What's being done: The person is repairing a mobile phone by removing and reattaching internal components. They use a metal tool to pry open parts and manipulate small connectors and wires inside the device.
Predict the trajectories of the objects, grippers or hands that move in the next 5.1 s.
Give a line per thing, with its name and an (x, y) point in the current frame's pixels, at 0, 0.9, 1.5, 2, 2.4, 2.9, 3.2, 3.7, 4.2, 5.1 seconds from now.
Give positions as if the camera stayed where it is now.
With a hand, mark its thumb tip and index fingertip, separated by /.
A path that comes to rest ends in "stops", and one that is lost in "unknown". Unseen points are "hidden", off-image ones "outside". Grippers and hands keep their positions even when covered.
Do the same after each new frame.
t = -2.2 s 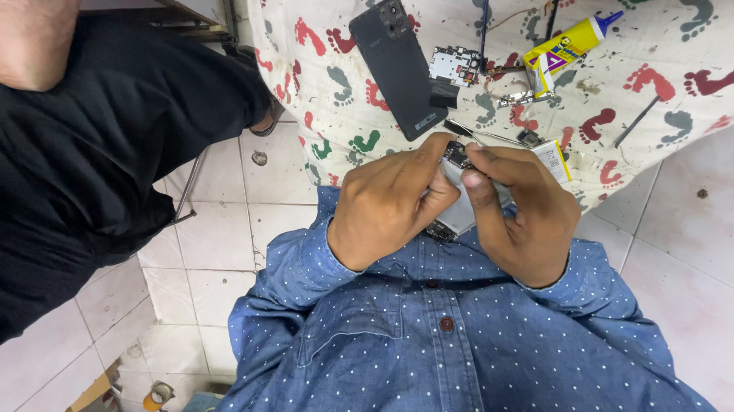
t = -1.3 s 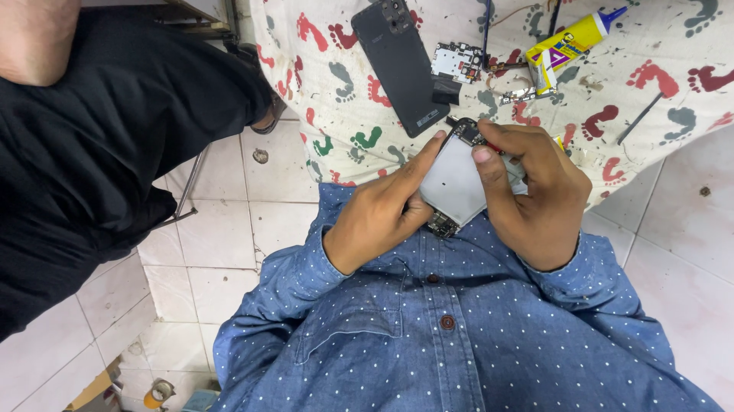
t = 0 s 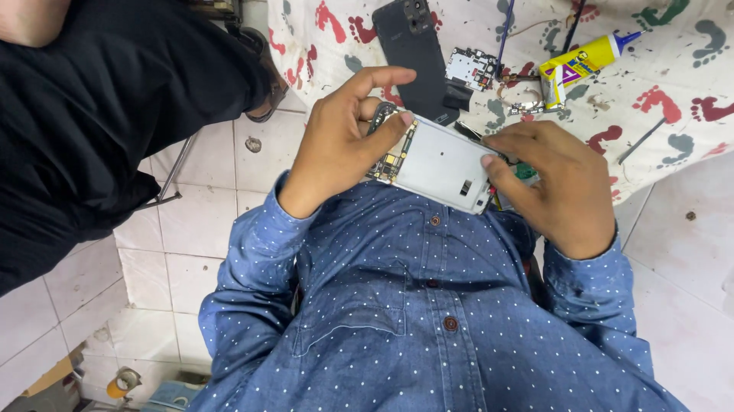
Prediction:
opened phone chassis with circuit board: (436, 161) (445, 208) (458, 211) (462, 224) (451, 190) (455, 154) (437, 154) (435, 158) (412, 157) (413, 173)
left hand: (404, 123)/(406, 77) (443, 170)/(456, 85) (460, 171)/(478, 74) (480, 180)/(503, 79) (471, 132)/(498, 40) (447, 108)/(464, 65) (431, 109)/(448, 75) (420, 119)/(432, 96) (392, 113)/(398, 86) (412, 151)/(404, 99)
right hand: (489, 163)/(492, 140) (463, 180)/(462, 165) (464, 183)/(490, 167) (470, 191)/(500, 181) (490, 182)/(493, 153) (492, 161)/(512, 121) outside/(534, 397) (645, 406)/outside (538, 150)/(549, 130) (473, 114)/(475, 112)

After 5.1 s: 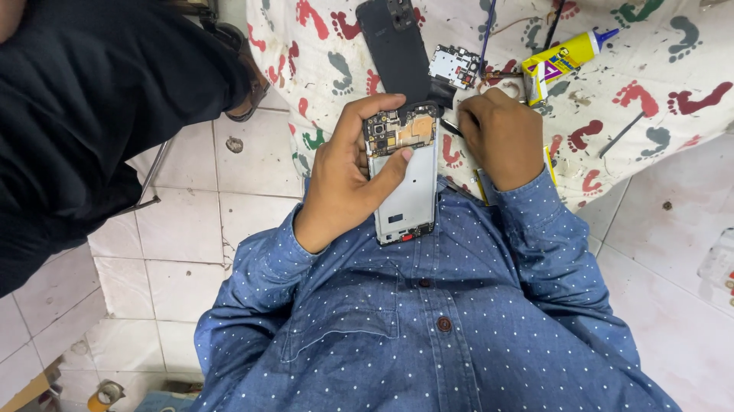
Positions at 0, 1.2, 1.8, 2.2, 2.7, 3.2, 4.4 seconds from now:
opened phone chassis with circuit board: (406, 175) (425, 188) (446, 176) (460, 168) (431, 181) (423, 177) (410, 170)
left hand: (405, 153)/(396, 100) (432, 172)/(440, 107) (441, 187)/(456, 117) (447, 188)/(462, 124) (436, 165)/(450, 106) (434, 152)/(439, 88) (406, 132)/(413, 91)
right hand: (464, 113)/(466, 111) (435, 159)/(443, 147) (450, 173)/(455, 158) (455, 174)/(484, 162) (438, 144)/(479, 127) (432, 132)/(465, 113) (485, 119)/(495, 101)

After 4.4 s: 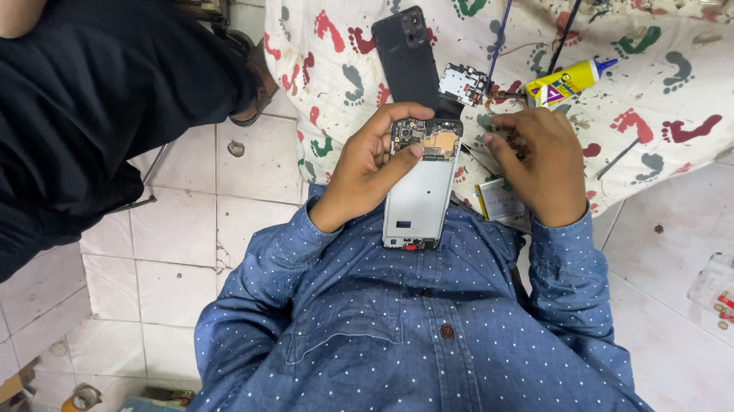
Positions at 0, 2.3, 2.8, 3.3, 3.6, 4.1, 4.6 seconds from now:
opened phone chassis with circuit board: (420, 185) (420, 182) (432, 183) (428, 187) (429, 193) (431, 210) (443, 243)
thin metal pry tool: hidden hidden (538, 312) (542, 229) (534, 189) (566, 229) (559, 232)
left hand: (418, 150)/(426, 112) (417, 139)/(426, 106) (421, 153)/(442, 111) (405, 130)/(432, 130) (410, 131)/(434, 137) (404, 111)/(422, 150) (418, 136)/(445, 192)

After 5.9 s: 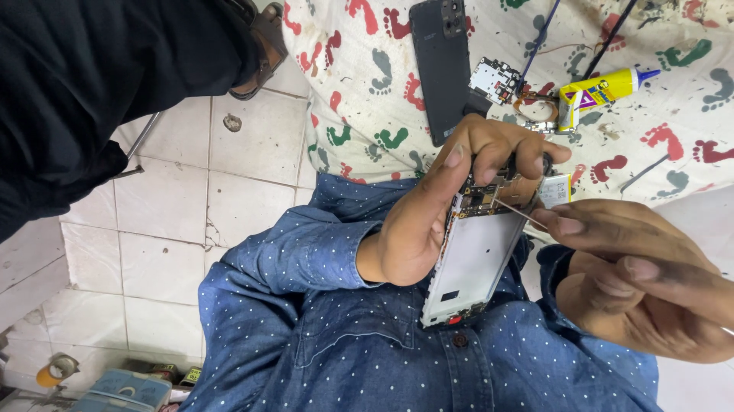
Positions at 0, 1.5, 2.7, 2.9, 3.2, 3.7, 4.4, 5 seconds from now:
opened phone chassis with circuit board: (482, 241) (438, 197) (432, 172) (432, 183) (437, 190) (443, 197) (460, 235) (453, 241)
thin metal pry tool: (585, 247) hidden (465, 246) (449, 250) (452, 243) (451, 268) (573, 228) (553, 231)
left hand: (451, 151)/(482, 190) (365, 127)/(402, 144) (421, 68)/(435, 96) (431, 76)/(444, 105) (453, 83)/(463, 115) (461, 91)/(473, 124) (460, 166)/(481, 185) (462, 189)/(486, 198)
right hand: (573, 264)/(640, 252) (543, 226)/(540, 214) (473, 252)/(451, 230) (466, 256)/(442, 237) (455, 257)/(441, 244) (455, 267)/(441, 249) (499, 200)/(529, 192) (482, 203)/(508, 191)

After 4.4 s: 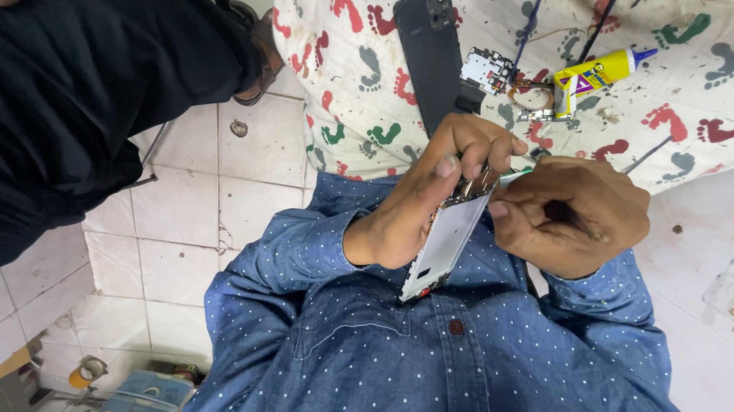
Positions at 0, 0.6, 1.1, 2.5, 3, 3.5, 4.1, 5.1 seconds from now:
opened phone chassis with circuit board: (452, 231) (444, 237) (443, 239) (432, 260) (434, 263) (431, 262) (447, 214) (439, 214)
thin metal pry tool: (568, 220) (540, 222) (535, 229) (544, 199) (552, 181) (543, 176) (550, 135) (579, 120)
left hand: (446, 162)/(472, 180) (448, 185)/(477, 193) (444, 184)/(479, 194) (454, 203)/(485, 188) (467, 206)/(486, 196) (457, 201)/(485, 189) (431, 174)/(466, 140) (426, 169)/(454, 124)
right hand: (493, 194)/(522, 185) (476, 198)/(500, 185) (474, 196)/(500, 184) (488, 192)/(511, 187) (503, 203)/(515, 195) (495, 202)/(508, 192) (514, 153)/(544, 140) (609, 123)/(615, 123)

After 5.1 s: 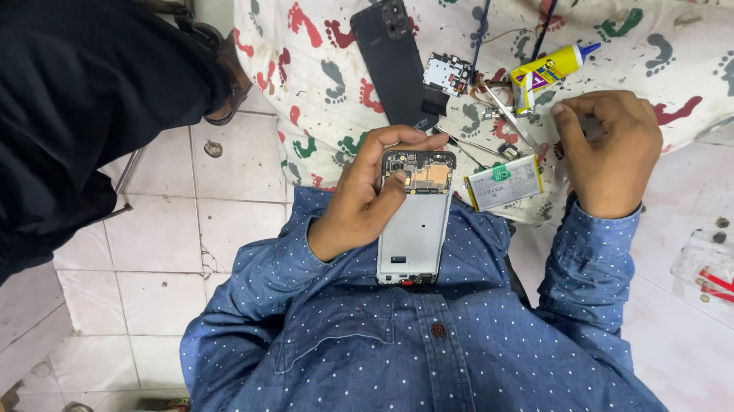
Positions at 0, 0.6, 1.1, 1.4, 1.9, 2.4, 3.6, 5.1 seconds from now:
opened phone chassis with circuit board: (414, 219) (416, 225) (413, 221) (410, 223) (417, 228) (422, 225) (422, 221) (394, 195)
yellow glue tube with blue nozzle: (547, 71) (547, 71) (547, 71) (547, 71) (547, 71) (547, 71) (533, 74) (611, 48)
left hand: (398, 178)/(418, 133) (400, 180)/(416, 138) (394, 181)/(408, 133) (392, 179)/(402, 132) (404, 184)/(418, 138) (402, 182)/(418, 136) (403, 169)/(405, 132) (366, 154)/(356, 111)
right hand: (565, 119)/(571, 118) (565, 23)/outside unknown

